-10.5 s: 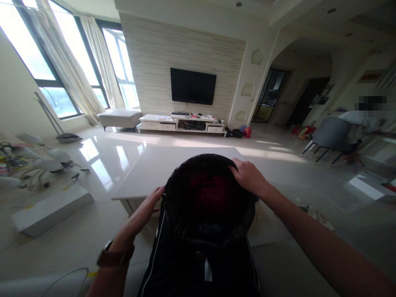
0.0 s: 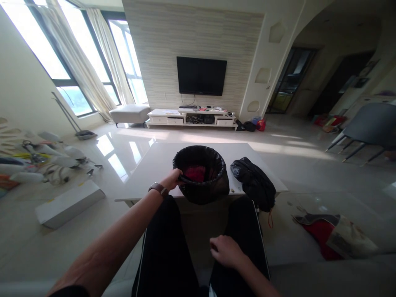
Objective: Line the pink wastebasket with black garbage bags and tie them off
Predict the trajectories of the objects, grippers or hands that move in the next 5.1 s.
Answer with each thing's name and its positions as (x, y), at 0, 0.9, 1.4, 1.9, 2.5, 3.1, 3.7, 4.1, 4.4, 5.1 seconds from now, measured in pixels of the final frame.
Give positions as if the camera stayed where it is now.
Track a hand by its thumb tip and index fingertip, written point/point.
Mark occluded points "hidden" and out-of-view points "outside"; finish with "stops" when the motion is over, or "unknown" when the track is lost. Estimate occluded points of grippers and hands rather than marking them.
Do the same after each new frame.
pink wastebasket with black bag liner: (200, 174) (198, 165) stops
left hand: (184, 168)/(182, 170) (175, 173)/(176, 173) (186, 190)/(185, 192) (206, 209)/(210, 209) (205, 198)/(208, 201) (202, 198)/(204, 200) (204, 200)/(207, 202) (204, 200)/(208, 203) (205, 201)/(208, 204) (199, 197)/(202, 198)
right hand: (215, 251)/(213, 253) (207, 259)/(204, 258) (219, 196)/(216, 198) (210, 208)/(207, 206) (208, 195)/(208, 195) (207, 197)/(207, 196) (208, 197)/(207, 197) (208, 197)/(208, 197) (209, 200)/(209, 199) (209, 196)/(208, 196)

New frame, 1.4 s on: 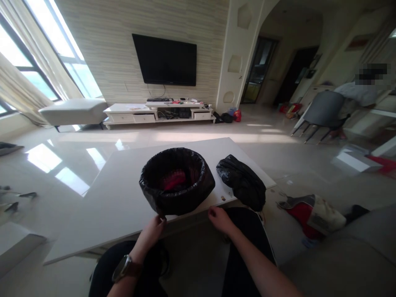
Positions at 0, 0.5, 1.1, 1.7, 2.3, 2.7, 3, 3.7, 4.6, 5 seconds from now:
left hand: (166, 218)/(166, 220) (197, 238)/(202, 234) (194, 224)/(198, 225) (190, 224)/(193, 224) (193, 226)/(197, 226) (193, 226)/(198, 228) (195, 228)/(199, 230) (186, 221)/(190, 220) (193, 219)/(195, 218) (190, 221)/(192, 220)
right hand: (211, 215)/(208, 218) (203, 234)/(199, 233) (198, 221)/(197, 219) (197, 222)/(196, 220) (198, 222)/(197, 221) (198, 223)/(198, 222) (200, 226)/(199, 224) (198, 220)/(197, 220) (197, 225)/(191, 220) (198, 223)/(193, 219)

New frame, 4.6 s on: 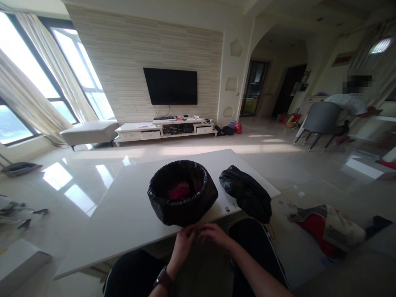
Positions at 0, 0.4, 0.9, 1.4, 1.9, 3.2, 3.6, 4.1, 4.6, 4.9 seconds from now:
left hand: (197, 229)/(200, 229) (194, 232)/(196, 232) (196, 234)/(201, 233) (190, 233)/(193, 234) (201, 241)/(204, 242) (196, 238)/(198, 241) (199, 240)/(200, 242) (201, 242)/(204, 243) stops
right hand: (201, 235)/(195, 231) (202, 233)/(197, 230) (202, 235)/(199, 235) (202, 233)/(198, 229) (202, 234)/(202, 230) (201, 228)/(203, 228) (201, 229)/(203, 229) (200, 230)/(202, 230) stops

